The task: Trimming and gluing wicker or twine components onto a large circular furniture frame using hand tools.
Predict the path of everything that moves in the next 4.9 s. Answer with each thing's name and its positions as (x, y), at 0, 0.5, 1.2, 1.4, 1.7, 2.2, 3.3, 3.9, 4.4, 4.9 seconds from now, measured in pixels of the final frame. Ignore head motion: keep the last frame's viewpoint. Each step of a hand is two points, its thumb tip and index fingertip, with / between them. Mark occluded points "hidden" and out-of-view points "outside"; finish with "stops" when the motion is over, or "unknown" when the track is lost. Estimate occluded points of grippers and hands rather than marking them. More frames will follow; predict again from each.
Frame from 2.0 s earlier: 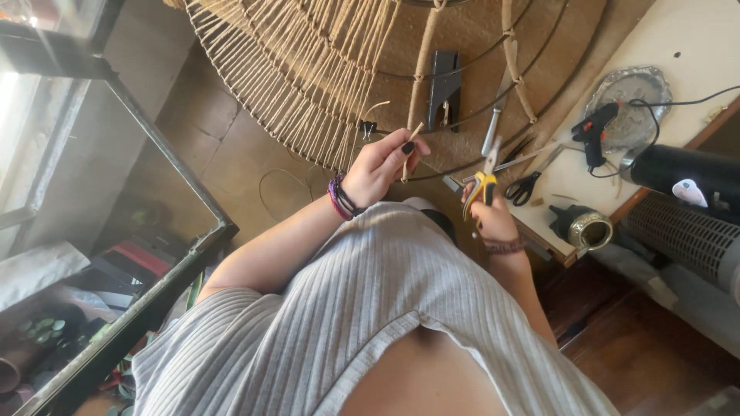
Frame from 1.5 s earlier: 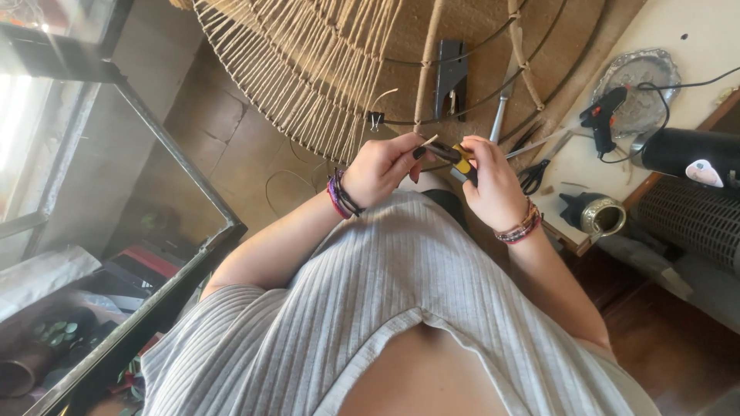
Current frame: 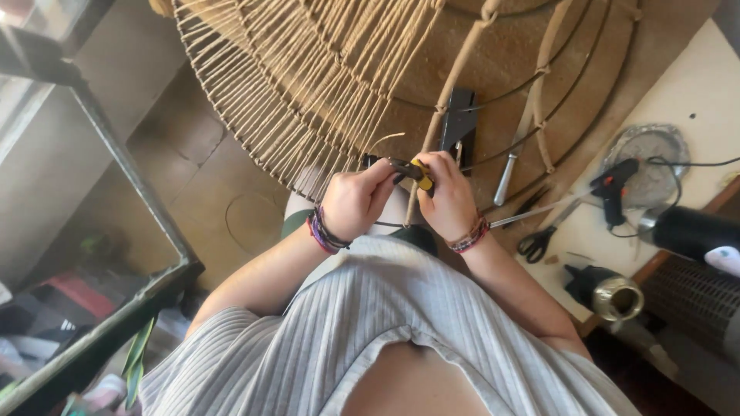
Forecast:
yellow and black pliers: (420, 176) (381, 259) (452, 199) (474, 170) (461, 152) (430, 144) (432, 142) (430, 140) (429, 139) (448, 140)
short twine piece: (393, 169) (351, 270) (374, 158) (395, 131) (377, 122) (374, 131) (375, 138) (375, 141) (382, 140) (381, 136)
left hand: (396, 177)/(389, 188) (346, 278)/(351, 283) (375, 170)/(376, 146) (389, 138)/(390, 130) (377, 131)/(382, 131) (381, 143)/(385, 138) (381, 145)/(381, 138) (376, 147)/(381, 137) (373, 147)/(381, 135) (369, 143)/(383, 127)
right hand: (424, 178)/(416, 162) (388, 252)/(376, 252) (449, 216)/(437, 196) (472, 188)/(464, 161) (470, 170)/(466, 143) (455, 160)/(442, 137) (451, 154)/(450, 136) (452, 143)/(447, 136) (446, 157)/(446, 133) (465, 153)/(466, 132)

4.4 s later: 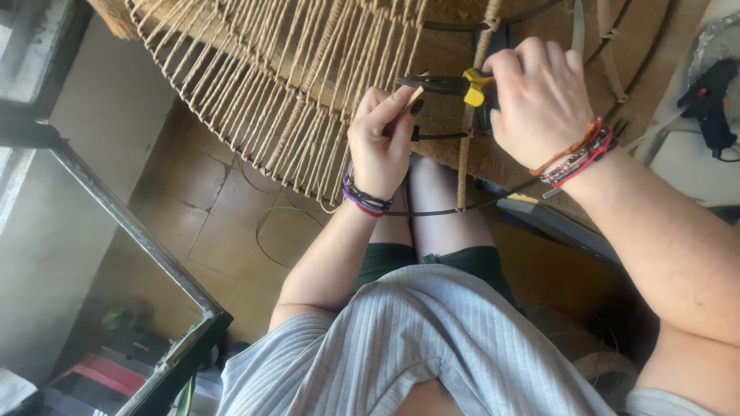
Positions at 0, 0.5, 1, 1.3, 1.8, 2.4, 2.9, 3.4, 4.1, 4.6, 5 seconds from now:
yellow and black pliers: (472, 87) (500, 78) (557, 118) (542, 102) (545, 110) stops
silver table knife: (578, 29) (578, 29) (578, 29) (578, 29) (578, 29) (578, 29) (578, 29) (618, 100) (538, 84) (516, 78) (583, 100)
short twine piece: (414, 96) (413, 89) (375, 99) hidden hidden hidden hidden hidden hidden hidden hidden
long twine strand: hidden hidden hidden hidden hidden (467, 42) (455, 69) (454, 49) stops
left hand: (404, 110)/(413, 87) (397, 107)/(416, 72) (346, 111)/(375, 84) (418, 10)/(429, 12) (434, 8)/(441, 15) (460, 87)/(469, 96) (480, 138)/(489, 137) (477, 134)/(472, 139) (473, 131)/(465, 138) (473, 130)/(464, 138) (477, 134)/(467, 142)
right hand: (501, 102)/(495, 68) (528, 88)/(526, 55) (543, 143)/(571, 137) (528, 121)/(561, 116) (456, 53)/(458, 53) (488, 151)/(483, 145) (540, 158)/(533, 150) (599, 153)/(617, 139) (533, 119)/(525, 59) (518, 109)/(504, 53) (579, 136)/(582, 84)

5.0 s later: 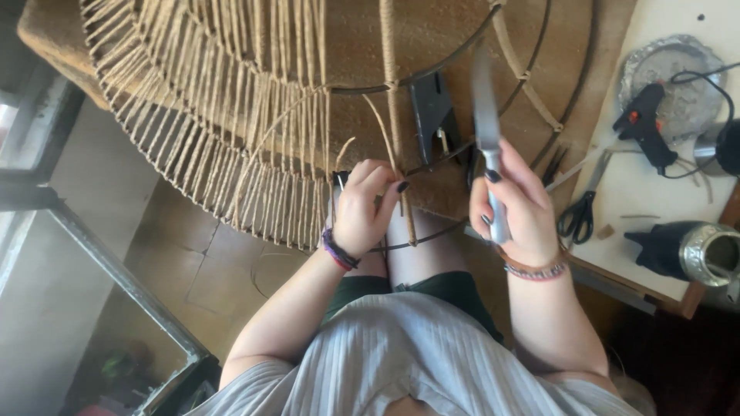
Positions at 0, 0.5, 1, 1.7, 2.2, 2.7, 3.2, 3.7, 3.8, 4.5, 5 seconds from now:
silver table knife: (489, 144) (492, 107) (481, 115) stops
black and orange hot glue gun: (643, 119) (643, 119) (638, 113) (670, 111) (729, 128) (540, 192) (530, 192) (526, 192) (526, 192) (529, 195) (521, 194)
long twine strand: (372, 106) (375, 111) (377, 108) (381, 112) (388, 113) (397, 119) (402, 126) (403, 129) stops
left hand: (401, 180)/(395, 188) (411, 183)/(416, 178) (421, 178)/(419, 178) (424, 174)/(427, 170) (430, 165)/(439, 161) (433, 153)/(441, 156) (431, 157)/(424, 169) stops
right hand: (493, 177)/(489, 130) (496, 155)/(505, 123) (644, 150)/(665, 118) (664, 131)/(688, 128) (702, 162)/(726, 136) (537, 215)/(544, 188) (532, 208)/(550, 191) (527, 209)/(543, 187) (528, 208)/(544, 190) (531, 211)/(549, 192) (524, 212)/(542, 192)

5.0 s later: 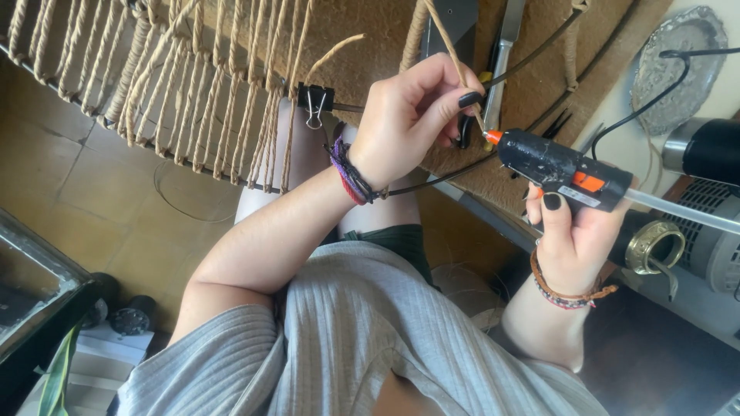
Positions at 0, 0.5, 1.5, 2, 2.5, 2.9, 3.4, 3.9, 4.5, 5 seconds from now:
black and orange hot glue gun: (562, 171) (563, 173) (582, 173) (647, 108) (664, 93) (634, 128) stops
long twine strand: (445, 37) (446, 37) (450, 34) (440, 5) (428, 0) (417, 4) (409, 1) outside outside (371, 3)
left hand: (468, 92)/(452, 107) (470, 92)/(453, 108) (474, 91)/(462, 109) (482, 87)/(471, 101) (457, 102)/(467, 103) (426, 109)/(424, 106) (333, 57)/(341, 52) (307, 106)/(303, 68) (317, 101)/(331, 77) (320, 102)/(331, 77)
right hand: (553, 192)/(583, 171) (555, 196)/(591, 168) (576, 198)/(616, 178) (628, 129)/(691, 112) (624, 122)/(655, 82) (426, 116)/(423, 118) (396, 91)/(396, 95) (354, 43)/(355, 36) (345, 40)/(347, 39) (346, 43)/(348, 44)

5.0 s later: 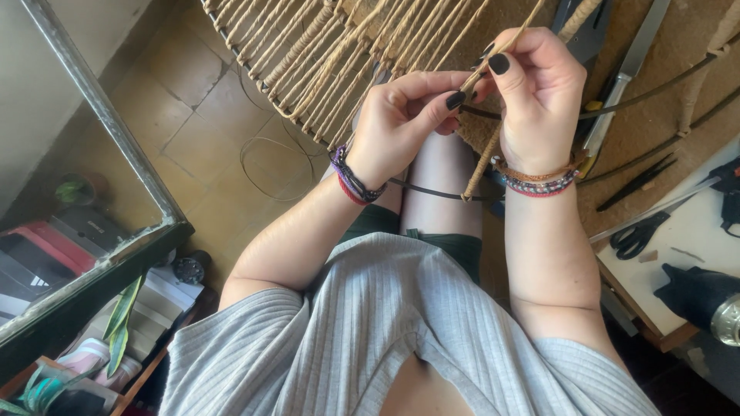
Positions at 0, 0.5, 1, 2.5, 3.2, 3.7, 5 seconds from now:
yellow and black pliers: (591, 123) (591, 123) (591, 123) (591, 123) (591, 123) (594, 125) (538, 148)
long twine strand: (528, 21) (527, 22) (527, 25) (528, 27) (511, 40) (520, 43) (518, 40)
left hand: (457, 97)/(468, 79) (454, 97)/(467, 78) (460, 100)/(467, 88) (467, 100)/(468, 95) (466, 96)/(466, 98) (472, 100)/(472, 99) (474, 96)/(471, 92)
right hand: (498, 51)/(493, 53) (497, 50)/(495, 51) (495, 61)/(492, 59) (475, 74)/(502, 60) (638, 163)/(646, 162) (564, 174)/(607, 152) (548, 177)/(545, 141)

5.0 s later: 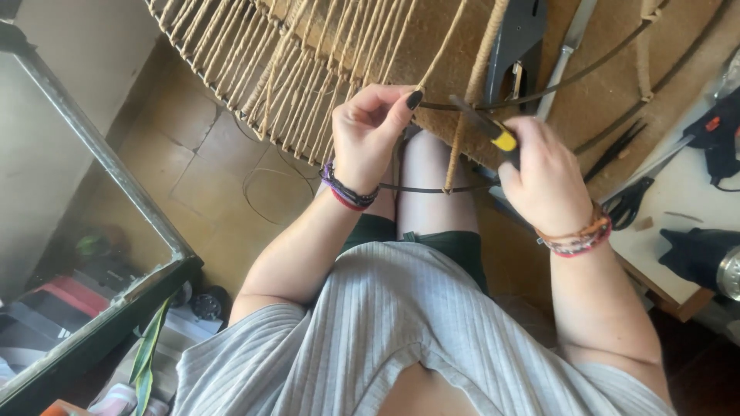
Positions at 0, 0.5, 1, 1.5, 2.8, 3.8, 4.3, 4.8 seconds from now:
yellow and black pliers: (498, 135) (477, 124) (477, 126) (481, 123) (485, 125) (475, 118) (477, 122) (471, 124)
long twine strand: (446, 40) (443, 47) (442, 50) (454, 53) (464, 51) stops
left hand: (419, 96)/(417, 92) (418, 99)/(417, 96) (409, 105)/(412, 103) (406, 100)/(412, 97) (355, 102)/(393, 85) (417, 105)/(427, 98) (423, 107)/(425, 104) (421, 110)/(417, 119)
right hand: (514, 161)/(504, 128) (494, 153)/(485, 112) (500, 145)/(488, 118) (500, 140)/(489, 117) (495, 136)/(486, 124) (483, 133)/(476, 115) (493, 141)/(488, 121) (496, 138)/(488, 117)

